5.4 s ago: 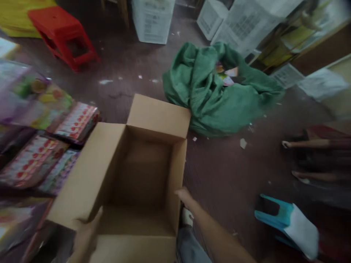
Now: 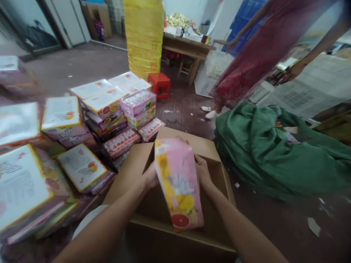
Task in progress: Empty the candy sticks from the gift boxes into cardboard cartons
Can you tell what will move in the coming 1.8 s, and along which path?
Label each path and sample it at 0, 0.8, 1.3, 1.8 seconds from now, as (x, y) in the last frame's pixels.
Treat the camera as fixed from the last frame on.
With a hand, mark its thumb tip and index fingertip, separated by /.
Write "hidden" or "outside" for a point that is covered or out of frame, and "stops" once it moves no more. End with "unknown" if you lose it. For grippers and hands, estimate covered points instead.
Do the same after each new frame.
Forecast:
pink and yellow grapefruit gift box: (178, 184) (177, 172) (168, 158) (190, 120)
right hand: (187, 154)/(185, 162) (208, 165)/(207, 171) (196, 139)/(194, 138) (190, 134)/(188, 136)

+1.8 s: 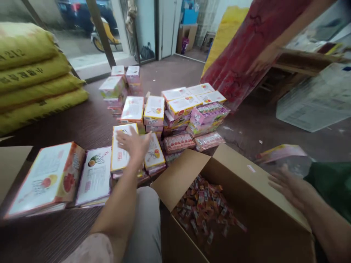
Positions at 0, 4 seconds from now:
pink and yellow grapefruit gift box: (281, 153) (268, 156)
left hand: (154, 135)/(134, 129) (143, 155)/(128, 146)
right hand: (275, 170)/(267, 170) (267, 185)/(274, 188)

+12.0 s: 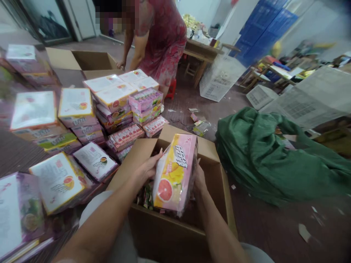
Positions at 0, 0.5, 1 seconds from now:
pink and yellow grapefruit gift box: (175, 174) (153, 148) hidden
yellow-edged grapefruit gift box: (59, 182) (59, 182) (51, 183)

